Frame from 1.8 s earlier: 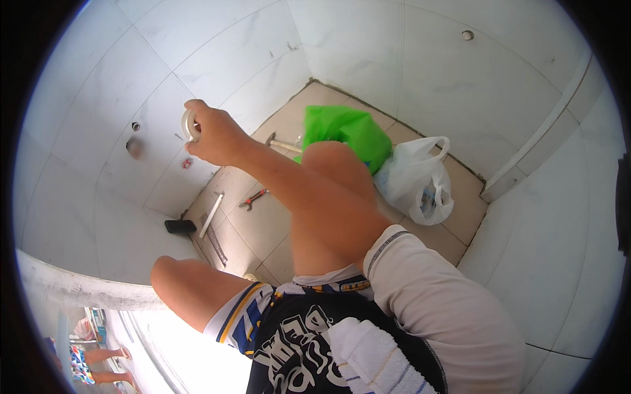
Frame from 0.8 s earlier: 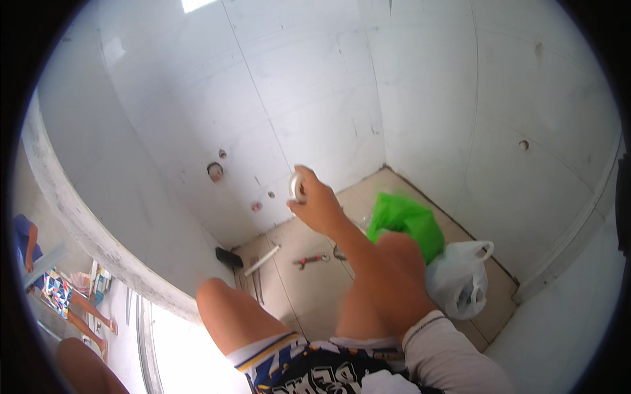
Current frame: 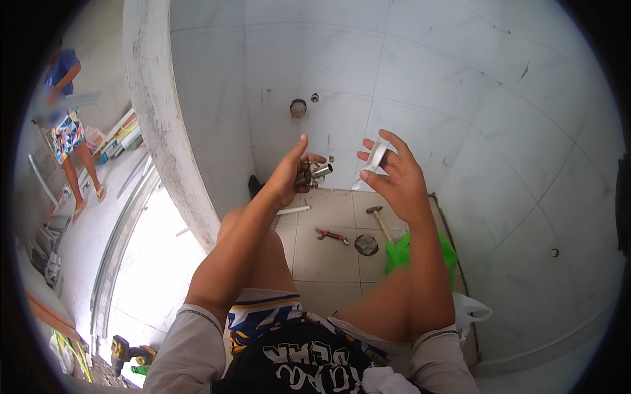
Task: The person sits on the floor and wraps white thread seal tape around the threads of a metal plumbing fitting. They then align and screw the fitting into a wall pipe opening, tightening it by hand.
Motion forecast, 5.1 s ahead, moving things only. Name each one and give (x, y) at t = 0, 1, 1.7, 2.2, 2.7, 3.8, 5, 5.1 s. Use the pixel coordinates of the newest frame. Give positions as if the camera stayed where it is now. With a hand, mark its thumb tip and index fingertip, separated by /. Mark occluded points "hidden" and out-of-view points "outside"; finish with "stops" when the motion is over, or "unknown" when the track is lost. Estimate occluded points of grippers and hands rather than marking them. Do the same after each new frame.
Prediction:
chrome angle valve fitting: (315, 174) (332, 201) (332, 203) (333, 201) (326, 193) (327, 197) (318, 188) (318, 187)
white thread seal tape roll: (376, 156) (355, 181) (355, 181) (358, 183) (351, 195) (346, 193) (342, 192) (340, 192)
left hand: (305, 137)/(324, 165) (344, 213)/(337, 193) (345, 216)/(339, 193) (343, 214)/(341, 193) (340, 195)/(343, 190) (332, 185)/(337, 182) (321, 174)/(324, 173) (320, 173)/(323, 174)
right hand: (365, 175)/(379, 133) (348, 199)/(355, 162) (346, 197)/(355, 163) (349, 193)/(360, 163) (349, 185)/(345, 169) (341, 188)/(336, 179) (333, 197)/(333, 171) (333, 197)/(332, 171)

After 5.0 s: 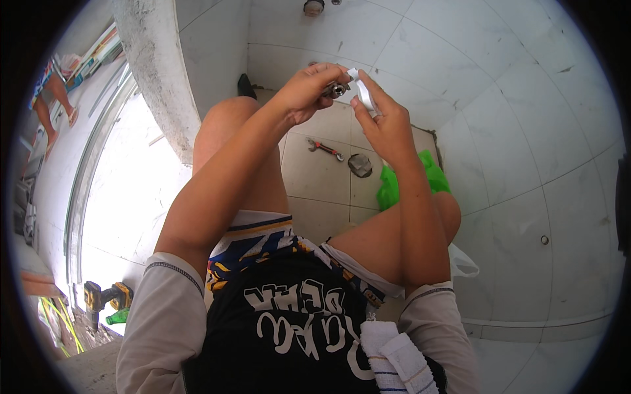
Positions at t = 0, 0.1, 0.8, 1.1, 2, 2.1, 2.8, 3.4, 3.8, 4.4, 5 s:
chrome angle valve fitting: (336, 89) (336, 88) (341, 82) (336, 74) (350, 119) (353, 124) (343, 96) (335, 83) (337, 83) (360, 113) (353, 101)
white thread seal tape roll: (367, 98) (366, 98) (367, 98) (366, 103) (405, 86) (406, 90) (371, 109) (358, 105) (357, 108) (398, 81) (377, 104)
left hand: (344, 73)/(346, 73) (343, 72)/(344, 74) (349, 77)/(351, 74) (350, 80)/(349, 73) (355, 132)/(356, 115) (358, 140)/(360, 124) (341, 74)/(346, 78) (316, 65)/(321, 66) (319, 65)/(321, 65) (353, 92)/(355, 86) (340, 73)/(345, 73)
right hand: (355, 102)/(361, 73) (355, 102)/(359, 71) (354, 108)/(368, 71) (356, 115)/(367, 75) (416, 83)/(412, 61) (414, 81)/(410, 63) (367, 87)/(365, 86) (346, 113)/(358, 89) (343, 115)/(350, 88) (404, 78)/(408, 55) (369, 81)/(371, 81)

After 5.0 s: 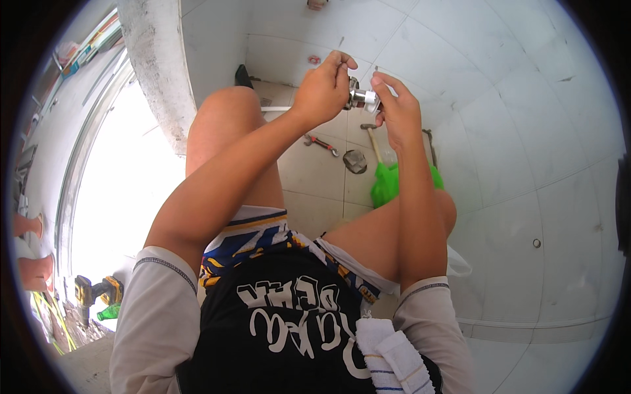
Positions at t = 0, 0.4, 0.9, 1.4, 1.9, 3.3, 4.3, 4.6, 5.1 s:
chrome angle valve fitting: (355, 97) (334, 68) (346, 78) (357, 98) (360, 105) (343, 79) (336, 78) (334, 70) (348, 86)
white thread seal tape roll: (379, 100) (358, 97) (378, 99) (391, 88) (385, 97) (361, 99) (356, 99) (353, 100) (382, 97)
left hand: (344, 68)/(348, 68) (312, 52)/(319, 53) (333, 60)/(332, 55) (352, 81)/(352, 73) (356, 80)/(359, 78) (330, 61)/(336, 62) (317, 62)/(322, 63) (312, 52)/(315, 53) (335, 66)/(333, 62)
right hand: (373, 78)/(373, 78) (341, 100)/(361, 71) (362, 101)/(372, 72) (393, 75)/(393, 63) (384, 73)/(385, 72) (366, 78)/(356, 72) (343, 101)/(359, 81) (339, 106)/(357, 81) (372, 94)/(376, 72)

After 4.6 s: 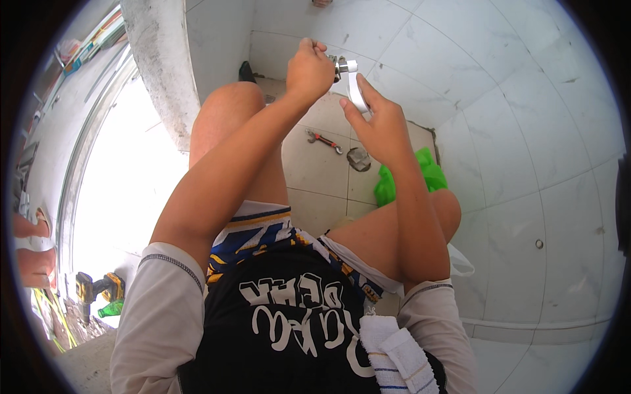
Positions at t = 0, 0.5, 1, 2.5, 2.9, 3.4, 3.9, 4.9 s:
chrome angle valve fitting: (339, 67) (353, 83) (364, 102) (359, 90) (363, 106) (339, 80) (332, 73) (356, 96)
white thread seal tape roll: (359, 97) (389, 94) (400, 81) (398, 90) (400, 88) (359, 99) (357, 96) (384, 95)
left hand: (318, 49)/(321, 50) (341, 63)/(339, 59) (358, 83)/(359, 74) (349, 72)/(350, 63) (360, 83)/(367, 78) (328, 55)/(331, 56) (319, 49)/(319, 47) (349, 69)/(355, 65)
right hand: (345, 103)/(363, 78) (379, 91)/(382, 69) (404, 76)/(406, 61) (393, 84)/(399, 60) (400, 73)/(402, 66) (364, 76)/(359, 77) (344, 102)/(368, 70) (374, 76)/(374, 74)

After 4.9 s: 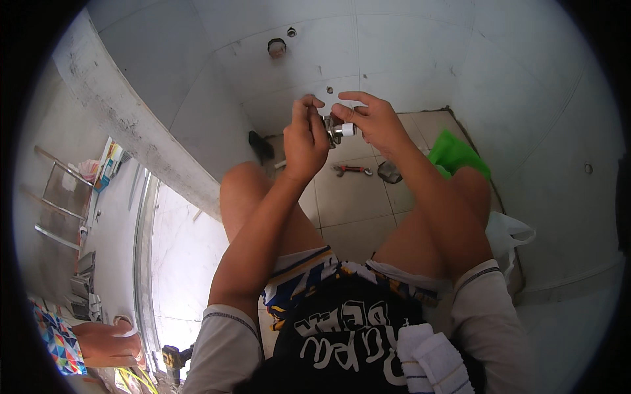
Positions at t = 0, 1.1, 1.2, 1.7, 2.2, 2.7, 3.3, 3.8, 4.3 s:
chrome angle valve fitting: (333, 130) (308, 117) (310, 119) (341, 133) (330, 123) (298, 108) (313, 114) (353, 141) (331, 126)
white thread seal tape roll: (359, 113) (332, 132) (335, 131) (371, 92) (355, 115) (333, 132) (341, 126) (380, 79) (359, 115)
left hand: (314, 111)/(317, 105) (287, 105)/(286, 103) (290, 104)/(288, 101) (330, 117)/(331, 106) (308, 105)/(312, 103) (275, 106)/(280, 104) (296, 102)/(293, 97) (338, 122)/(344, 111) (314, 108)/(320, 104)
right hand: (337, 105)/(342, 99) (323, 149)/(326, 110) (325, 146)/(327, 107) (364, 80)/(362, 63) (336, 100)/(343, 98) (320, 143)/(325, 108) (332, 139)/(327, 103) (374, 72)/(375, 55) (338, 106)/(351, 100)

